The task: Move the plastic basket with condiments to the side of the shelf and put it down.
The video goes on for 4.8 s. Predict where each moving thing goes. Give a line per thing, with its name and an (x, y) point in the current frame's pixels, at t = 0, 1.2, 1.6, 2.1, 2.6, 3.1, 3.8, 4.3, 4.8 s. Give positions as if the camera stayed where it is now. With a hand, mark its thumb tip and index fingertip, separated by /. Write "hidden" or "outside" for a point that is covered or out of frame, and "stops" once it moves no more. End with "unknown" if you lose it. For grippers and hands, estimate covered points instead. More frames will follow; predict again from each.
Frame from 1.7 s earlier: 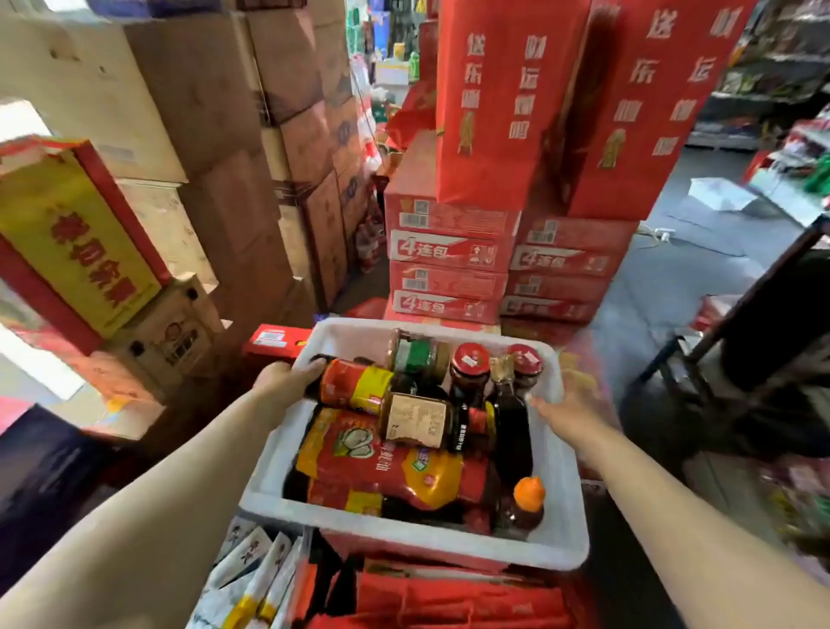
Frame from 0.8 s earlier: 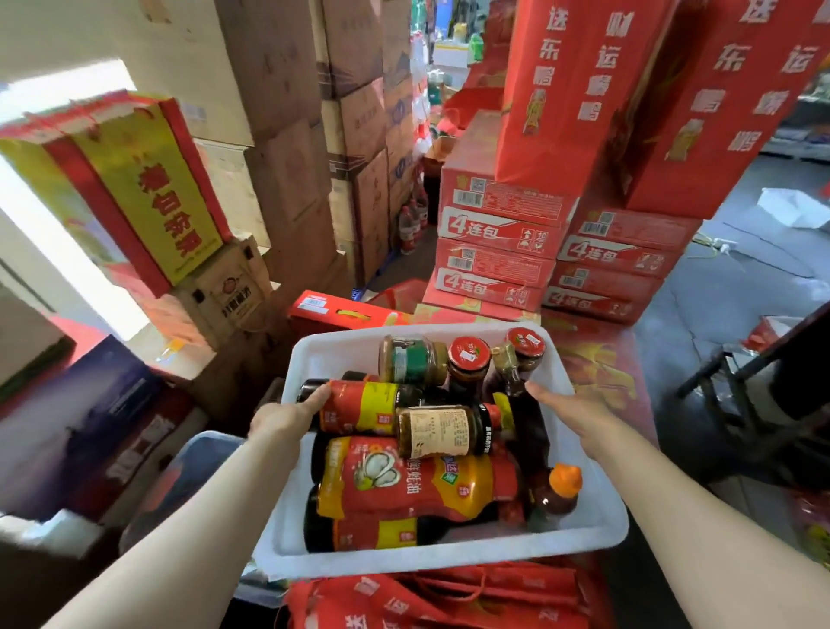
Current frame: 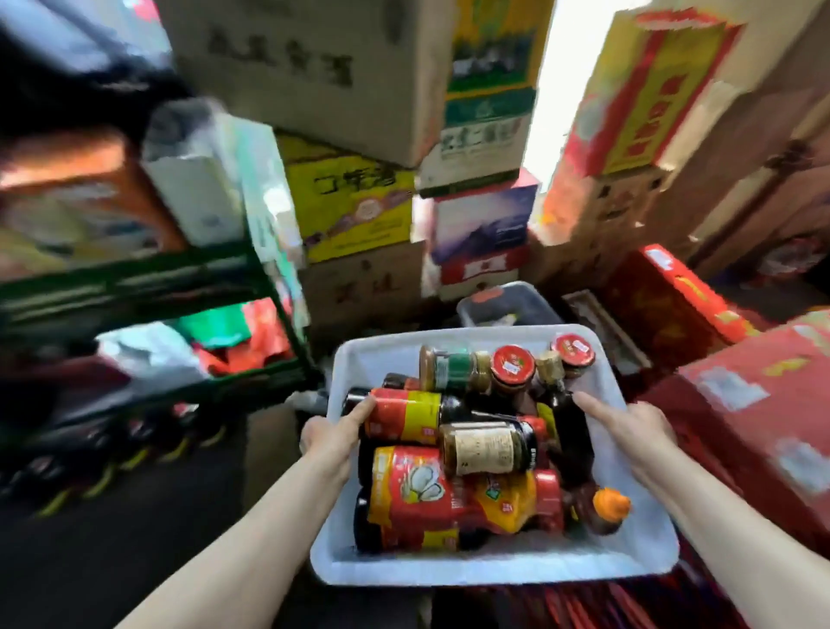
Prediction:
white plastic basket of condiments: (486, 454) outside outside outside outside hidden hidden hidden hidden
left hand: (374, 393)/(340, 427) outside outside outside unknown
right hand: (573, 392)/(608, 426) outside outside outside outside unknown

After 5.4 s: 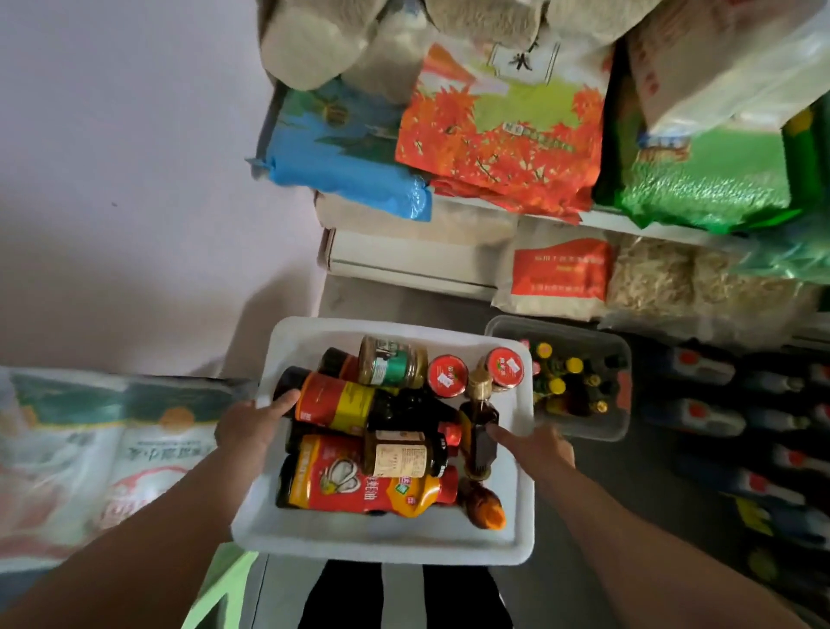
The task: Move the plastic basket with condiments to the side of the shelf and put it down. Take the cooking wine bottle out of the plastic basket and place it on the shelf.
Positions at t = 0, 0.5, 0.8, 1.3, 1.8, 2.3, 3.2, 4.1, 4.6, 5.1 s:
white plastic basket of condiments: (392, 438) (392, 452) (386, 417) (383, 359) (392, 352) (388, 362) stops
left hand: (296, 385)/(256, 409) (308, 401)/(267, 423) (310, 376)/(280, 405) (316, 338)/(286, 359) (325, 336)/(300, 354) (322, 347)/(302, 371) (326, 349)/(307, 368) (411, 331)/(396, 329) (487, 362)/(472, 357) (573, 429)/(555, 427)
right hand: (487, 424)/(525, 435) (480, 431)/(510, 452) (464, 394)/(495, 414) (447, 333)/(471, 348) (444, 328)/(468, 340) (439, 333)/(465, 344) (433, 338)/(454, 346) (476, 356)/(488, 371) (556, 431)/(552, 448) (639, 451)/(631, 469)

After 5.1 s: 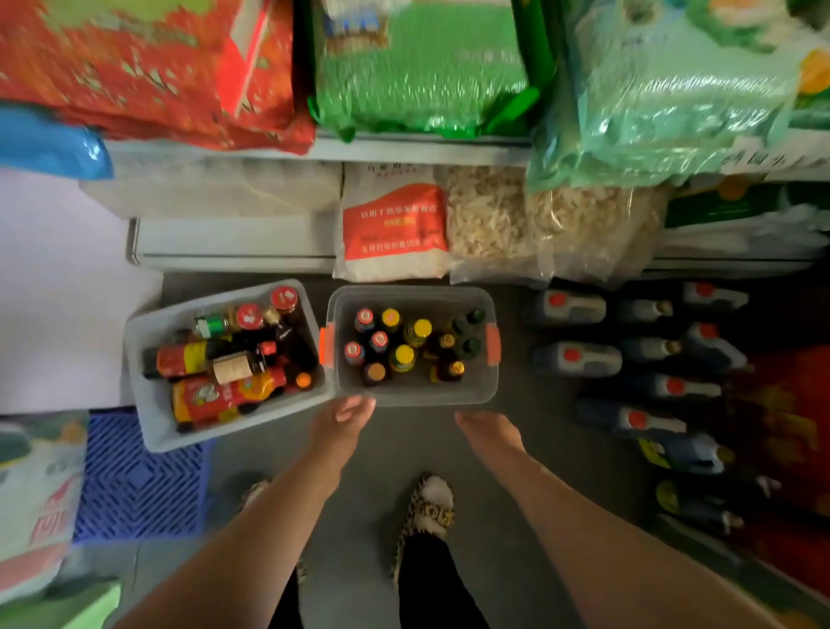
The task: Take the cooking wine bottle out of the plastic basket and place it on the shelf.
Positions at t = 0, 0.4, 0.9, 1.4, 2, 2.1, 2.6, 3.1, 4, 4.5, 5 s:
amber cooking wine bottle with yellow and blue label: (375, 374) (375, 374) (375, 374) (376, 377) (380, 371) (379, 366) (296, 243) hidden hidden hidden hidden
left hand: (370, 403)/(363, 403) (385, 392)/(374, 392) (386, 377)/(372, 358) (385, 385)/(380, 364) (386, 363)/(384, 343) (383, 349)/(382, 335) outside unknown
right hand: (462, 413)/(463, 433) (458, 400)/(461, 429) (404, 381)/(407, 387) (402, 382)/(399, 399) (396, 382)/(408, 375) (385, 382)/(405, 360) (303, 394)/(311, 314) unknown

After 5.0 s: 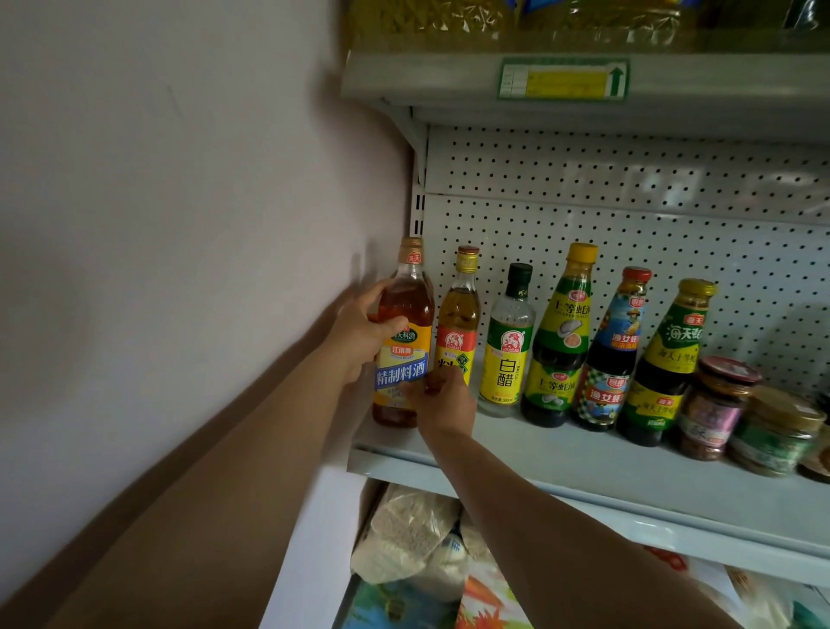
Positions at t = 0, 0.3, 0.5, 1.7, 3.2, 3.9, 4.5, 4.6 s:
amber cooking wine bottle with yellow and blue label: (403, 341) (402, 342) (403, 342) (406, 321) (411, 313) (415, 304) stops
left hand: (407, 322)/(397, 282) (404, 327)/(391, 287) (406, 348)/(389, 331) (409, 331)/(395, 315) (419, 325)/(405, 318) (427, 313)/(415, 308) stops
right hand: (402, 383)/(426, 382) (405, 389)/(426, 386) (404, 393)/(424, 388) (398, 376)/(411, 358) (418, 365)/(418, 354) (410, 357)/(412, 342) (408, 200)/(424, 196) (414, 218)/(431, 214)

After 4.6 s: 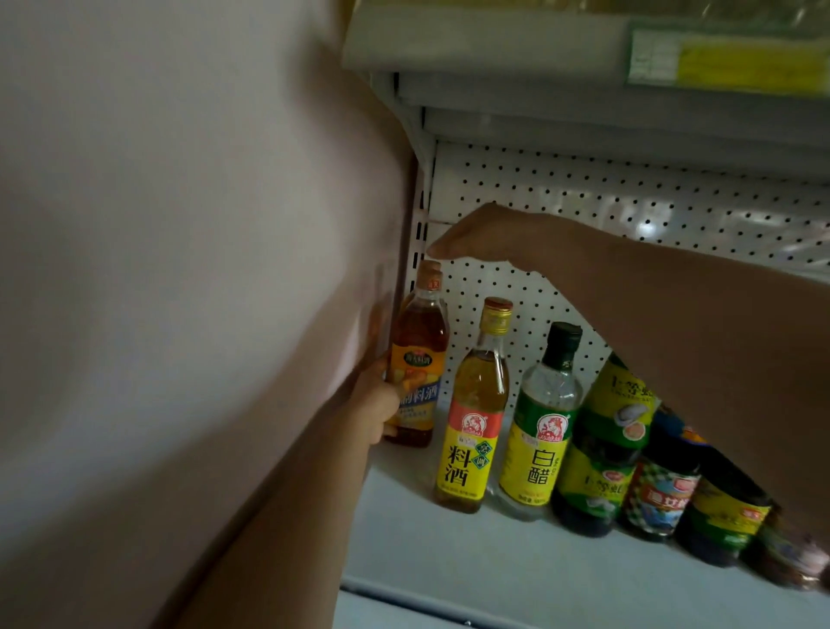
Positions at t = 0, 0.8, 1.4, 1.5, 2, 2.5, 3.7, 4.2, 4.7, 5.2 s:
amber cooking wine bottle with yellow and blue label: (418, 361) (427, 352) (421, 352) (424, 352) (427, 353) (421, 350) (440, 361) (491, 420) (491, 420) hidden
left hand: (430, 373)/(410, 357) (435, 359)/(424, 352) (432, 358)/(425, 342) (443, 363)/(428, 322) (451, 382)/(426, 340) (444, 380)/(417, 348) (440, 352)/(389, 347) outside unknown
right hand: (424, 255)/(441, 248) (429, 256)/(447, 261) (411, 264)/(422, 276) (415, 265)/(429, 278) (424, 269)/(433, 279) (420, 266)/(427, 279) (593, 282)/(594, 242) outside unknown

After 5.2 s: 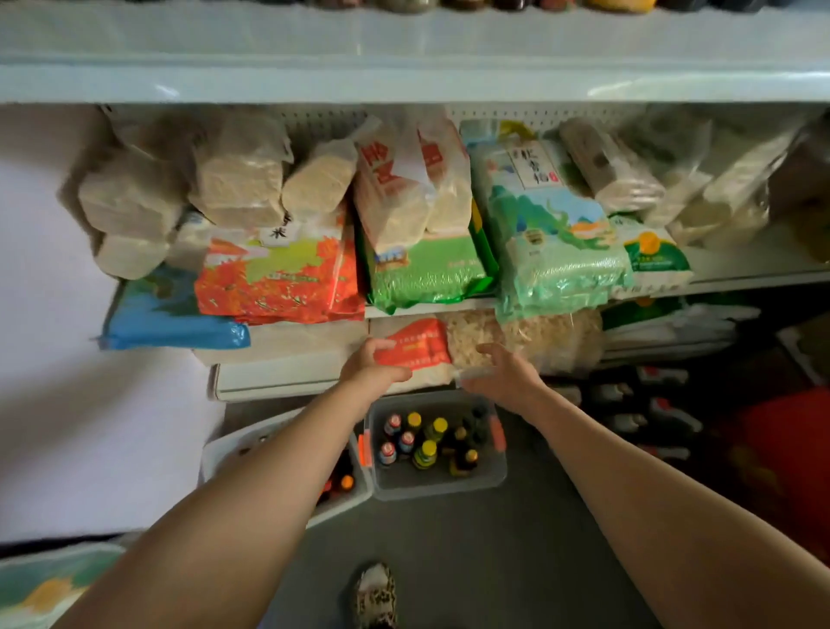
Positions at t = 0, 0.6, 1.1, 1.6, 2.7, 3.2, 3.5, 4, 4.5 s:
dark oyster sauce bottle with yellow cap and green-yellow label: (425, 455) (425, 455) (425, 455) (425, 455) (425, 458) (443, 419) (460, 336) outside outside
left hand: (412, 371)/(394, 346) (402, 437)/(392, 409) (401, 452)/(388, 451) (438, 456)/(430, 433) (435, 461)/(431, 446) (445, 367)/(444, 358) (472, 235)/(468, 237) (314, 30)/outside outside
right hand: (460, 385)/(479, 351) (453, 433)/(462, 408) (435, 469)/(447, 459) (442, 467)/(451, 464) (451, 474)/(457, 469) (448, 475)/(449, 434) (472, 427)/(470, 378) (277, 167)/(313, 110) (15, 12)/outside

